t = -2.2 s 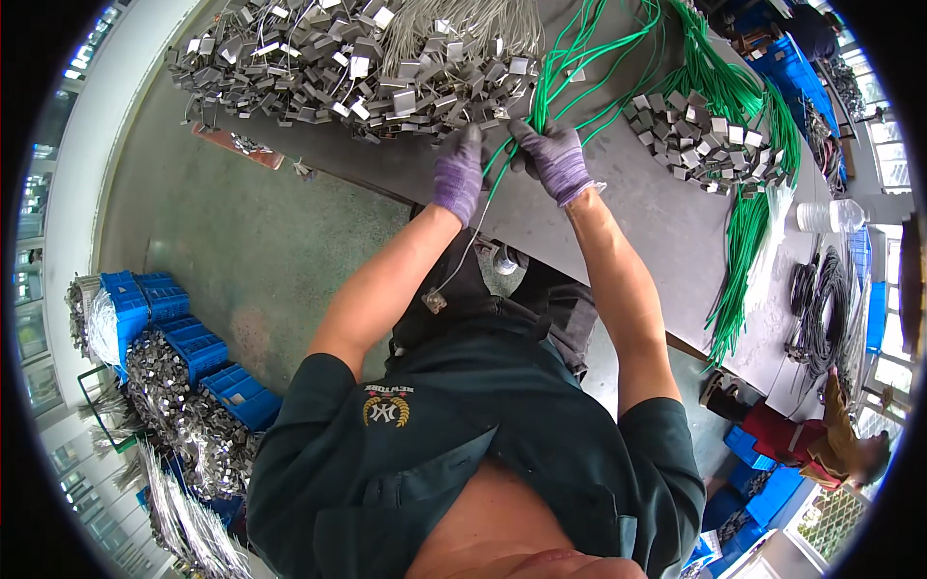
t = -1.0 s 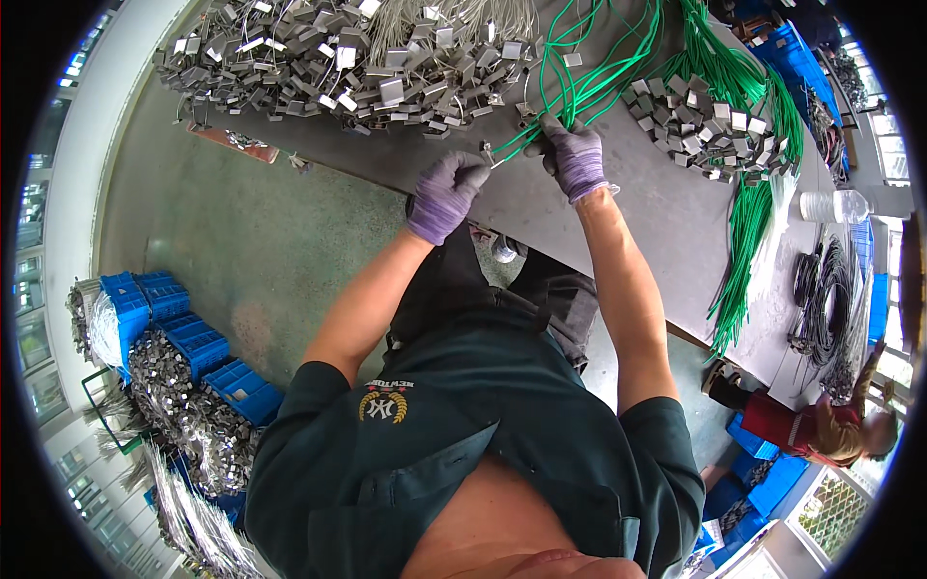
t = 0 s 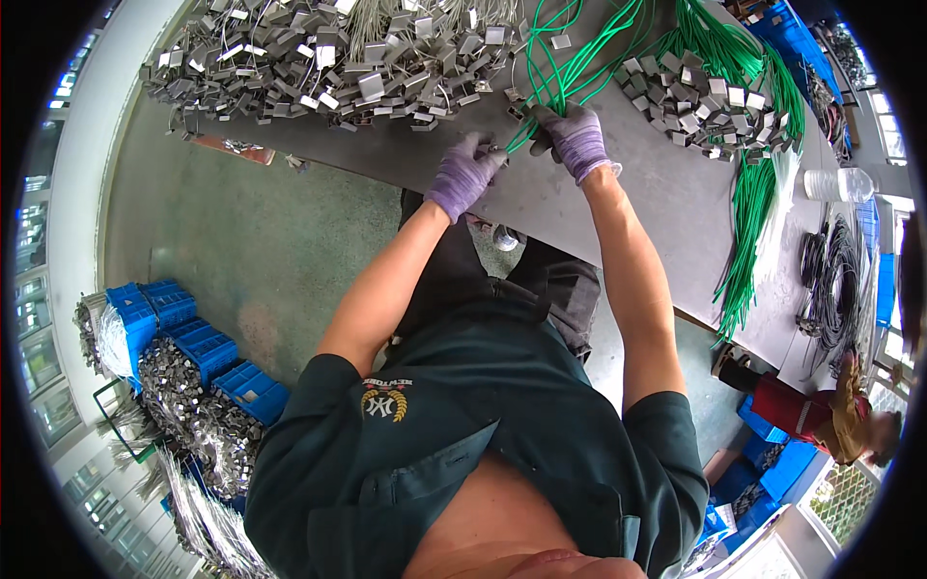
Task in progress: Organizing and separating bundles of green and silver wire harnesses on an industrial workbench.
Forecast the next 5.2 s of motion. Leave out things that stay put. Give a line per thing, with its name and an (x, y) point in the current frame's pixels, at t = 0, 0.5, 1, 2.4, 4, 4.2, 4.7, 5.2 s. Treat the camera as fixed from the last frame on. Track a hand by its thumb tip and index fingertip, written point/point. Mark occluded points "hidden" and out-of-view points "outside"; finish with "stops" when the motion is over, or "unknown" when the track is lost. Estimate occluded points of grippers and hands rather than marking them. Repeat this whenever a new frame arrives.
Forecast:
green-sleeved wire pair with metal ends: (519, 139) (547, 133) (577, 93) (567, 97) stops
bunch of thin green sleeves: (558, 81) (579, 85) (667, 42) (620, 59) (538, 25) (539, 29) (532, 57) (532, 69)
silver wire pair with metal ends: hidden hidden hidden (512, 60) (418, 205) (392, 231) (391, 251) (401, 280)
left hand: (504, 148)/(497, 138) (533, 115)/(534, 134) (554, 134)/(545, 114) (515, 87)/(502, 83) (385, 304)/(389, 297) (354, 332)/(355, 329) (356, 367)/(354, 365) (341, 405)/(339, 405)
right hand: (536, 107)/(539, 124) (561, 112)/(560, 124) (680, 83)/(658, 87) (608, 94)/(592, 96) (496, 58)/(490, 60) (494, 64)/(484, 64) (481, 89)/(465, 85) (476, 94)/(468, 98)

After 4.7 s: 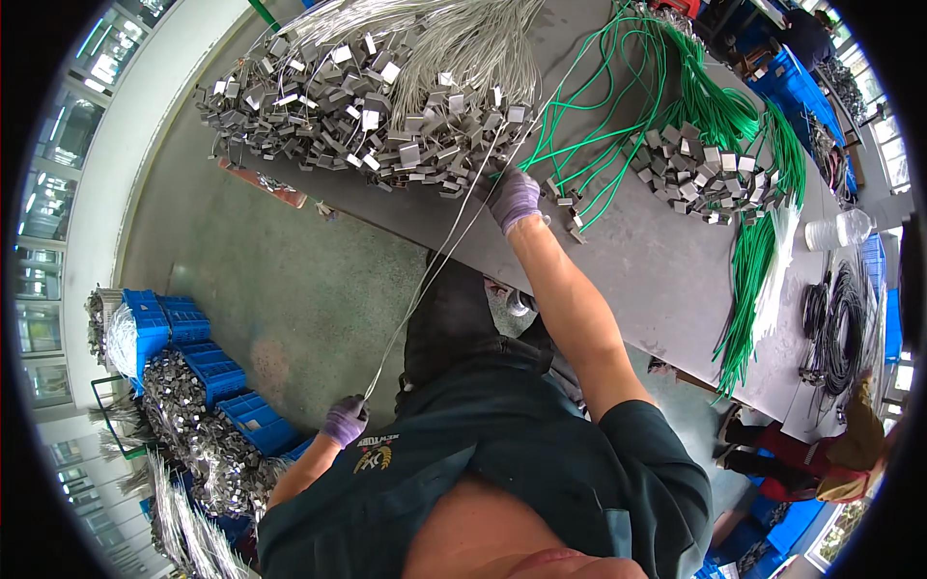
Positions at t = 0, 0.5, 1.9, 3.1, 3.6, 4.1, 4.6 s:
bunch of thin green sleeves: (550, 133) (549, 146) (597, 118) (603, 105) (591, 104) (591, 107) (587, 111)
silver wire pair with metal ends: (413, 304) (418, 332) (479, 239) (473, 242) (468, 243) stops
left hand: (367, 408)/(364, 406) (346, 444)/(343, 444) (427, 307)/(428, 312) (417, 310)/(421, 317) (414, 305)/(415, 306) stops
right hand: (504, 162)/(490, 157) (499, 167)/(492, 170) (572, 134)/(560, 136) (585, 117)/(573, 118) (573, 118)/(564, 123) (574, 120)/(561, 122) (568, 126)/(562, 128)

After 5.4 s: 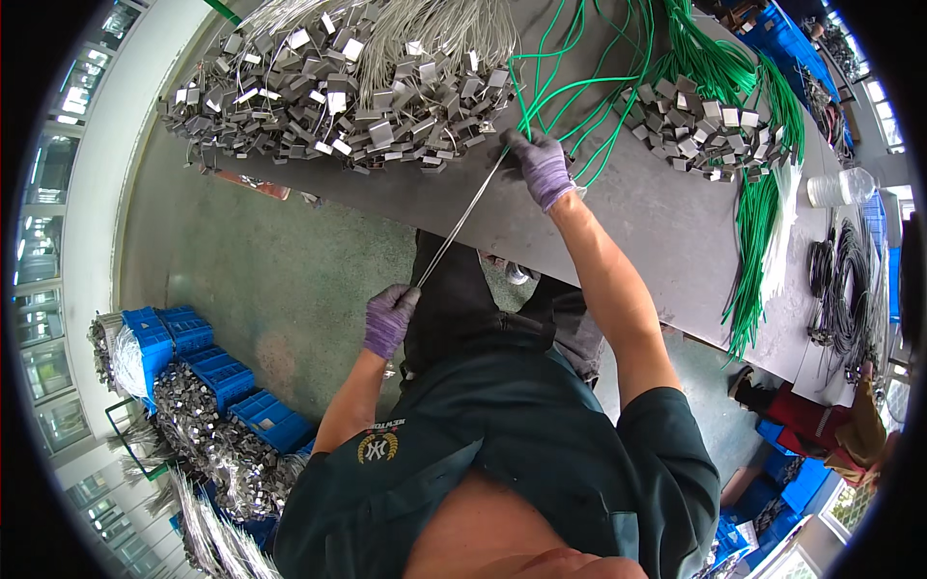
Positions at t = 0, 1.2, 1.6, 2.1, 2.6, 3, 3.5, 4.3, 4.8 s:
bunch of thin green sleeves: (530, 110) (520, 97) (523, 87) (492, 117) (514, 95) (461, 154) (457, 155) (460, 113) (447, 139)
silver wire pair with metal ends: (449, 239) (436, 238) (432, 236) (420, 249) (431, 261) (403, 277) (399, 287) (388, 272) (389, 278)
left hand: (417, 293)/(416, 295) (421, 274)/(428, 278) (414, 288)/(422, 290) (410, 285)/(417, 288) (412, 296)/(418, 289) (405, 285)/(413, 292) (397, 300)/(406, 307) (380, 297)/(391, 296) (380, 276)/(391, 277)
right hand: (508, 129)/(502, 134) (498, 132)/(503, 143) (491, 115)/(499, 133) (468, 145)/(473, 157) (496, 110)/(494, 118) (445, 186)/(456, 203) (433, 176)/(443, 191) (438, 128)/(441, 143) (429, 164)/(426, 184)

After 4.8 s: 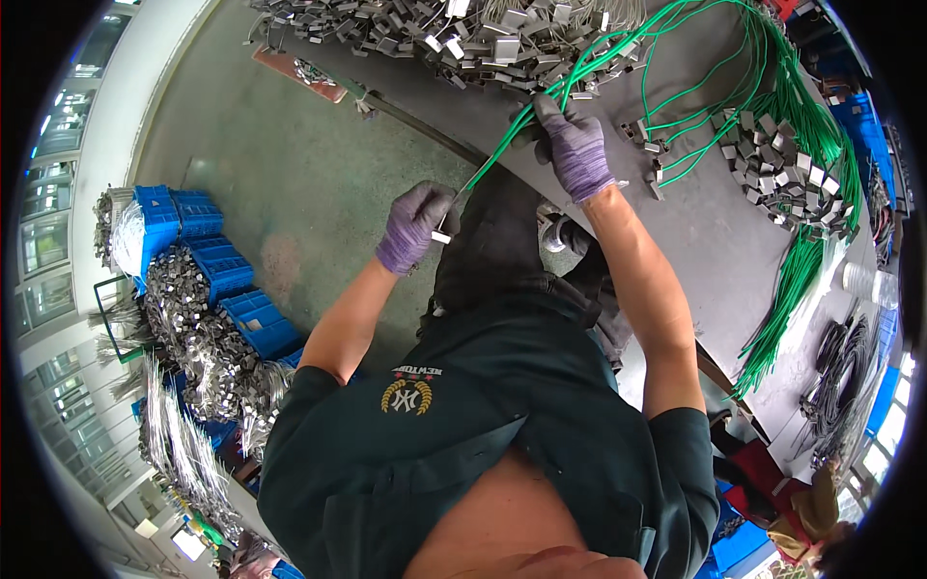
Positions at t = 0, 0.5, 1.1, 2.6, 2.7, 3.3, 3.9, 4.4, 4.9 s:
bunch of thin green sleeves: (565, 83) (565, 67) (552, 100) (560, 115) (563, 110) (577, 97) (557, 127) (547, 133) (551, 132)
silver wire pair with metal ends: (455, 201) (470, 197) (458, 201) (495, 215) (500, 212) (483, 206) (471, 226) (468, 217) (474, 217)
left hand: (447, 196)/(454, 202) (460, 222)/(467, 219) (432, 223)/(435, 234) (481, 190)/(486, 166) (488, 184)/(491, 162) (461, 202)/(476, 179) (449, 189)/(478, 189) (457, 181)/(465, 173) (470, 191)/(480, 170)
right hand: (540, 99)/(527, 118) (542, 90)/(532, 104) (525, 126)/(520, 144) (525, 148)/(520, 163) (529, 144)/(524, 158) (560, 112)/(545, 119) (520, 164)/(511, 174) (512, 171)/(503, 179) (513, 170)/(503, 181)

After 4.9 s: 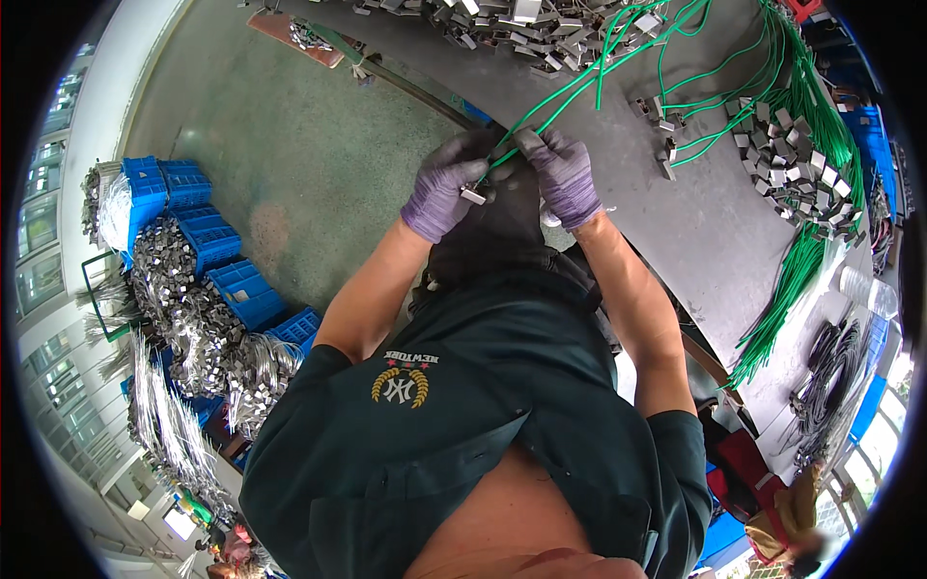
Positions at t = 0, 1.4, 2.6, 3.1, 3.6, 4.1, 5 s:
bunch of thin green sleeves: (565, 98) (577, 100) (612, 114) (611, 106) (673, 100) (699, 82) (690, 82)
silver wire pair with metal ends: (478, 184) (507, 146) (532, 140) (526, 148) (598, 161) (676, 112) (673, 110)
single green sleeve: (603, 61) (603, 61) (603, 61) (603, 61) (603, 61) (603, 61) (753, 160)
left hand: (475, 155)/(486, 135) (513, 129)/(525, 89) (532, 117)/(528, 123) (519, 143)/(518, 136) (579, 159)/(583, 155) (670, 119)/(667, 90) (656, 145)/(646, 147)
right hand: (523, 136)/(510, 147) (510, 157)/(496, 153) (585, 120)/(567, 130) (661, 86)/(634, 81) (814, 32)/(786, 5) (739, 183)/(734, 174) (722, 263)/(725, 255)

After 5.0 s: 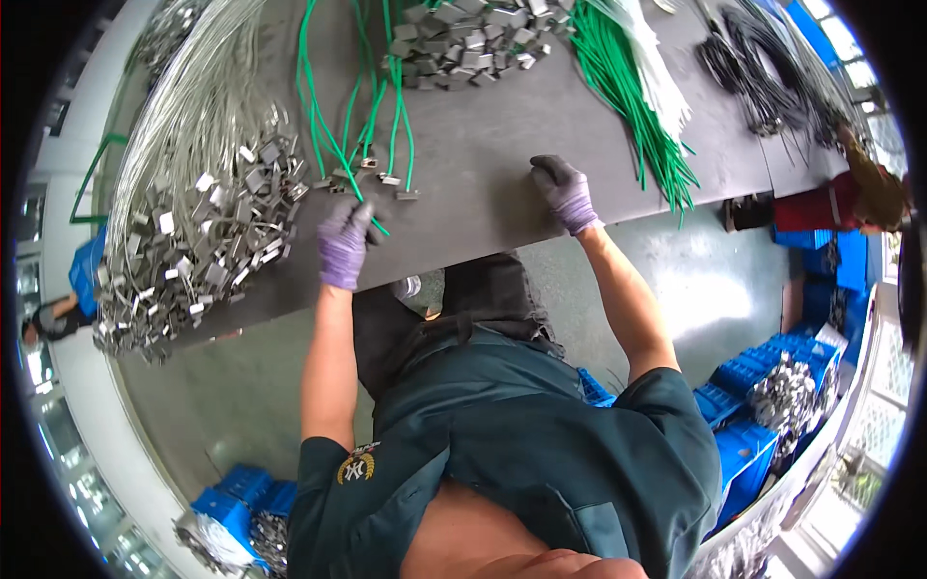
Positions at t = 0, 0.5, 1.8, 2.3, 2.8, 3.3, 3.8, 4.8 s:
single green sleeve: (348, 171) (399, 175) (427, 180) (411, 203) hidden hidden hidden hidden
bundle of long green sleeves: hidden (653, 138) (477, 157) (422, 218) (517, 300) (327, 10) (318, 25) (339, 45)
left hand: (369, 204)/(372, 209) (425, 211)/(430, 218) (446, 223)/(453, 233) (413, 324)/(409, 313) (373, 339)/(367, 333) (348, 91)/(359, 105) (358, 86)/(361, 100) (373, 177)/(343, 162)
right hand: (540, 171)/(537, 160) (643, 162)/(664, 164) (445, 240)/(453, 230) (434, 136)/(401, 146) (875, 321)/(871, 313) outside (344, 67)/(350, 89) (346, 100)/(346, 99)

